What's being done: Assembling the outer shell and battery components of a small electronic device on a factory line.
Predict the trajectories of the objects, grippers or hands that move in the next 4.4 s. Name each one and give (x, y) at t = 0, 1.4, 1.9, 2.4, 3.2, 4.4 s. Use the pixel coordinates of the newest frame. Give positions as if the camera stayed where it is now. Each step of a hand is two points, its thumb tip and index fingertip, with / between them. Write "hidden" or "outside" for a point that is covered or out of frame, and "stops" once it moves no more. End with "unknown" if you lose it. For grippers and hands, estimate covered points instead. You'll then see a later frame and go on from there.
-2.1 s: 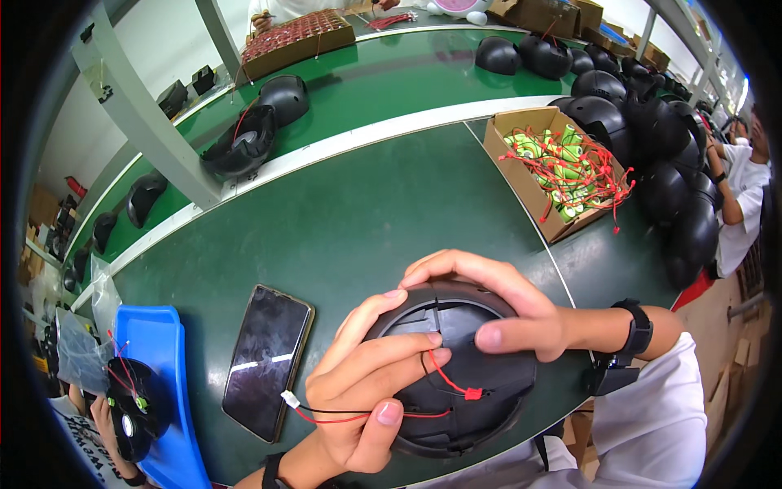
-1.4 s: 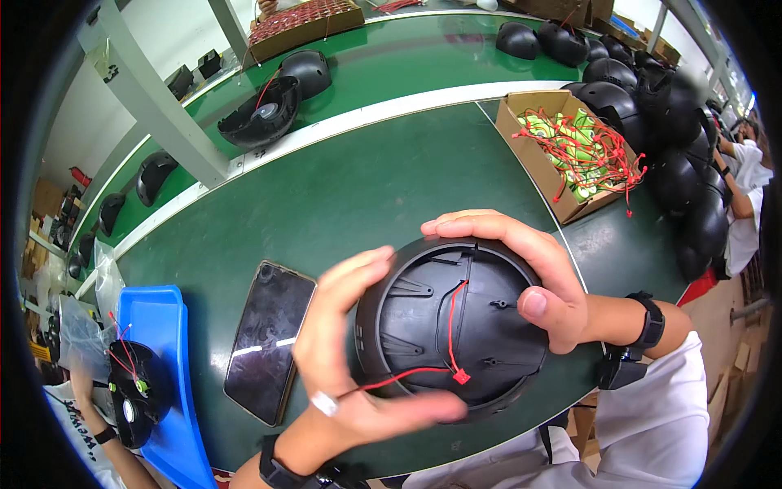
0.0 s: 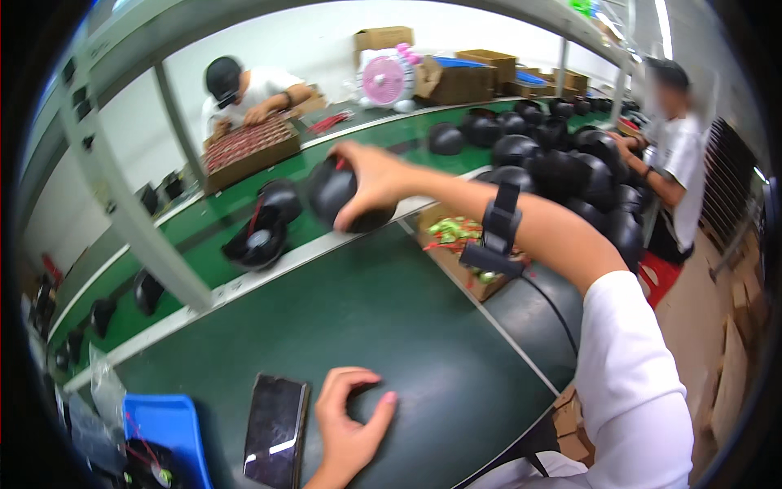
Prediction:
round black assembled shell with wires: (351, 193) hidden (376, 153) stops
black half shell with speaker and wire: (255, 242) (279, 237) (326, 381) (344, 373) (364, 376) (376, 408)
left hand: (391, 395)/(377, 382) (404, 367)/(389, 361) (315, 357)/(321, 317) (402, 402)/(335, 353) (368, 411)/(344, 379) (361, 404)/(376, 375)
right hand: (342, 226)/(336, 156) (311, 200)/(307, 201) (370, 325)/(353, 314) (401, 382)/(393, 373) (352, 475)/(369, 449) (472, 133)/(473, 127)

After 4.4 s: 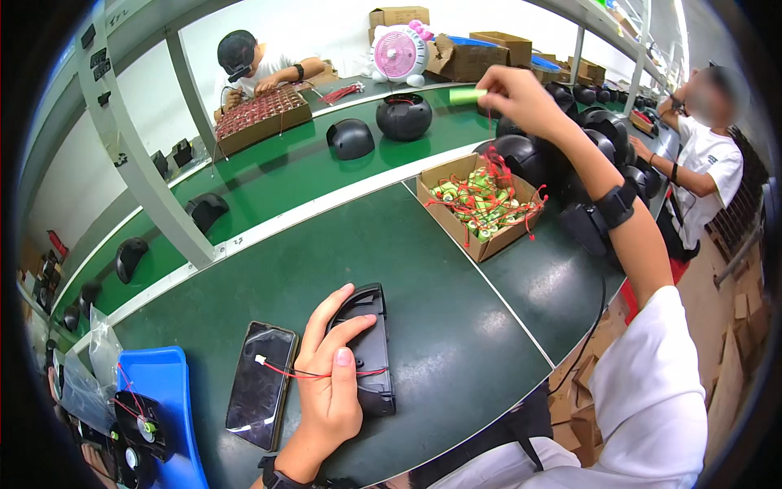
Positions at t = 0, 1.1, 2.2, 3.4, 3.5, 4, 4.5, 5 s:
black half shell with speaker and wire: (363, 350) (366, 349) (375, 357) (362, 344) (357, 341) (322, 176) (315, 157) (353, 140)
green battery with red and black wire: (467, 95) (388, 293) (389, 287) (379, 290) (370, 293) (312, 161) (308, 141) (177, 189)
left hand: (349, 347)/(369, 322) (309, 327)/(362, 310) (336, 348)/(379, 326) (300, 319)/(333, 294) (294, 316)/(327, 292) (307, 312)/(321, 289) (346, 311)/(349, 286) (359, 320)/(378, 331)
right hand: (481, 99)/(482, 93) (433, 296)/(433, 289) (418, 325)/(423, 314) (416, 375)/(397, 364) (405, 379)/(391, 369) (333, 202)/(329, 181) (331, 162)/(322, 151) (310, 463)/(299, 459)

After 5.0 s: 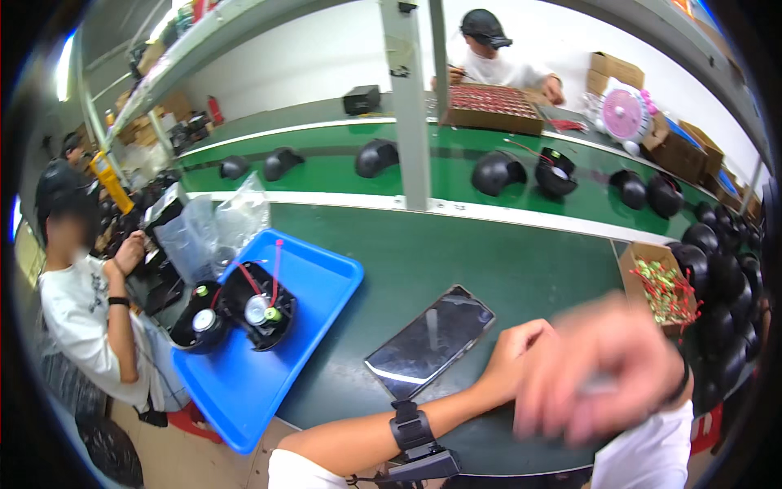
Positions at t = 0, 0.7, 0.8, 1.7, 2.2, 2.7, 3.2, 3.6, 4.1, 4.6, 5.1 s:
black half shell with speaker and wire: (556, 174) (556, 174) (556, 174) (556, 174) (556, 174) (556, 174) (556, 174) (556, 174) (615, 181) (596, 215) (564, 325)
green battery with red and black wire: (556, 155) (556, 155) (556, 155) (556, 155) (556, 155) (556, 155) (556, 155) (556, 155) (618, 165) (599, 188) (579, 291)
left hand: (550, 332)/(555, 349) (557, 330)/(560, 349) (558, 330)/(560, 349) (566, 327)/(566, 346) (563, 333)/(564, 350) (540, 332)/(543, 351) (530, 328)/(530, 347) (533, 330)/(533, 348) (549, 340)/(552, 357) (530, 303)/(536, 293) (540, 312)/(532, 272)
right hand: (580, 425)/(546, 423) outside outside outside outside outside (588, 452)/(589, 410) (617, 288)/(607, 261) (614, 186)/(613, 186) (585, 246)/(601, 234) (579, 353)/(586, 326)

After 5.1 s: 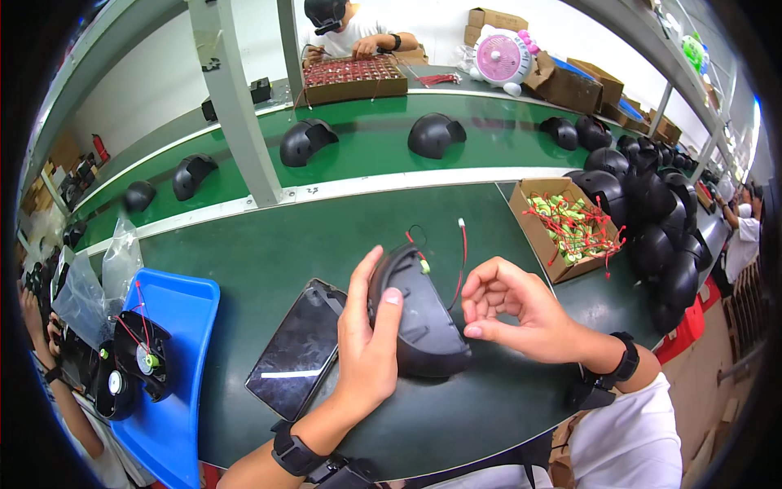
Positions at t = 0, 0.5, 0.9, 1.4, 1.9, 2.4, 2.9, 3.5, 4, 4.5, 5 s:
black half shell with speaker and wire: (415, 312) (436, 321) (423, 300) (419, 333) (421, 331) (422, 339) (422, 342) (442, 335) (431, 335) (431, 334) (419, 335)
green battery with red and black wire: (424, 264) (440, 270) (455, 267) (480, 246) (489, 252) (490, 274) (449, 277) (451, 276) (453, 275) (465, 269) (471, 261)
black half shell with notch: (436, 134) (436, 134) (436, 134) (436, 134) (472, 119) (656, 181) hidden hidden hidden hidden hidden
black half shell with notch: (307, 141) (307, 141) (307, 141) (307, 141) (307, 141) (307, 141) (307, 141) (400, 152) (445, 212) (460, 211) (460, 211)
left hand: (401, 292)/(384, 247) (422, 306)/(438, 310) (447, 344)/(435, 315) (424, 343)/(430, 338) (420, 339)/(427, 341) (424, 335)/(429, 337) (432, 346)/(445, 346) (447, 335)/(457, 332) (435, 334)/(448, 335) (432, 335)/(448, 329) (401, 323)/(433, 320)
right hand: (467, 327)/(467, 293) (480, 327)/(485, 320) (455, 330)/(463, 320) (453, 137)/(431, 118) (492, 130)/(481, 99) (647, 174)/(652, 156) (485, 105)/(456, 65) (425, 156)/(397, 129) (468, 250)/(444, 202) (502, 304)/(503, 291) (520, 312)/(522, 301)

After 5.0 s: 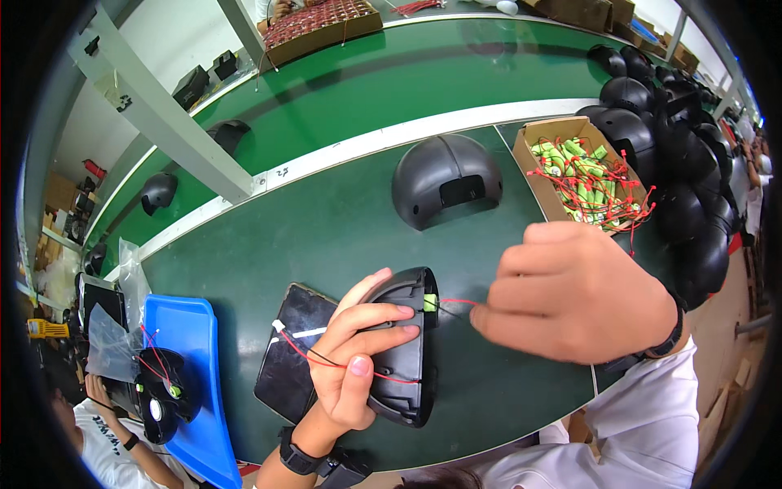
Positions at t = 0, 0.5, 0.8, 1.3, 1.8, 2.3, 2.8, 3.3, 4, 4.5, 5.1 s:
black half shell with speaker and wire: (398, 347) (421, 359) (416, 358) (412, 355) (413, 360) (402, 355) (394, 337) (394, 342) (400, 352) (402, 354) (409, 357)
green battery with red and black wire: (430, 302) (442, 311) (448, 316) (441, 307) (436, 307) (430, 307) (419, 300) (408, 294) hidden hidden hidden
black half shell with notch: (446, 178) (446, 178) (446, 178) (446, 178) (446, 178) (446, 178) (461, 206) (463, 294) (471, 344) (470, 347) (476, 358)
left hand: (365, 355)/(412, 331) (417, 382)/(452, 347) (393, 375)/(435, 337) (380, 367)/(424, 325) (386, 374)/(433, 334) (380, 367)/(416, 324) (375, 317)/(397, 284) (376, 337)/(408, 302) (390, 363)/(421, 322) (391, 375)/(424, 327) (450, 432)/(359, 310)
right hand: (513, 324)/(514, 314) (446, 359)/(433, 338) (456, 337)/(408, 277) (440, 322)/(403, 285) (439, 324)/(402, 287) (453, 248)/(438, 182) (485, 230)/(471, 166) (448, 300)/(421, 213) (434, 338)/(411, 266) (439, 337)/(415, 268) (467, 322)/(415, 276)

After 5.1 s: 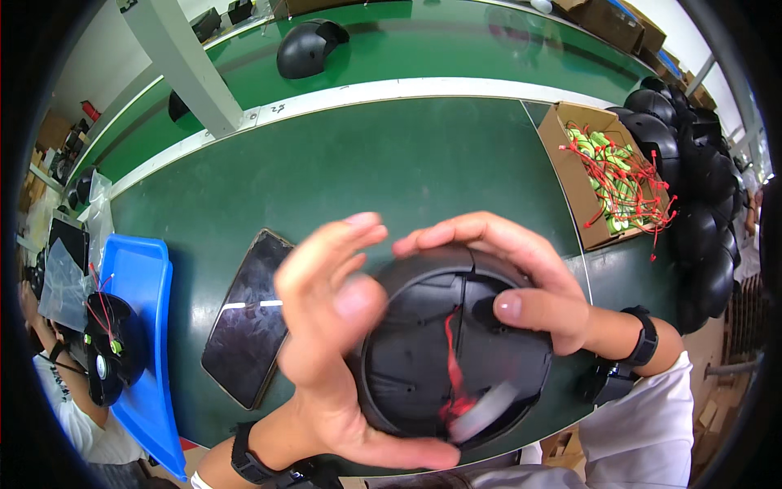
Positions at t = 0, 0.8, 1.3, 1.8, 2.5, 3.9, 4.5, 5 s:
black half shell with speaker and wire: (413, 342) (412, 313) (405, 267) (440, 270) (355, 248) (461, 41) (482, 21) (482, 21)
black half shell with notch: (503, 351) (502, 326) (499, 286) (503, 310) (473, 262) (501, 54) (513, 33) (513, 33)
left hand: (451, 444)/(358, 259) (465, 412)/(386, 218) (457, 394)/(353, 199) (465, 375)/(341, 182) (268, 273)/(373, 222) (436, 315)/(417, 253) (432, 303)/(417, 257) (429, 303)/(426, 273)
right hand: (492, 302)/(426, 236) (525, 269)/(447, 202) (519, 225)/(454, 166) (524, 190)/(466, 177) (550, 266)/(435, 202) (465, 71)/(479, 9) (418, 28)/(385, 6) (436, 30)/(411, 28)

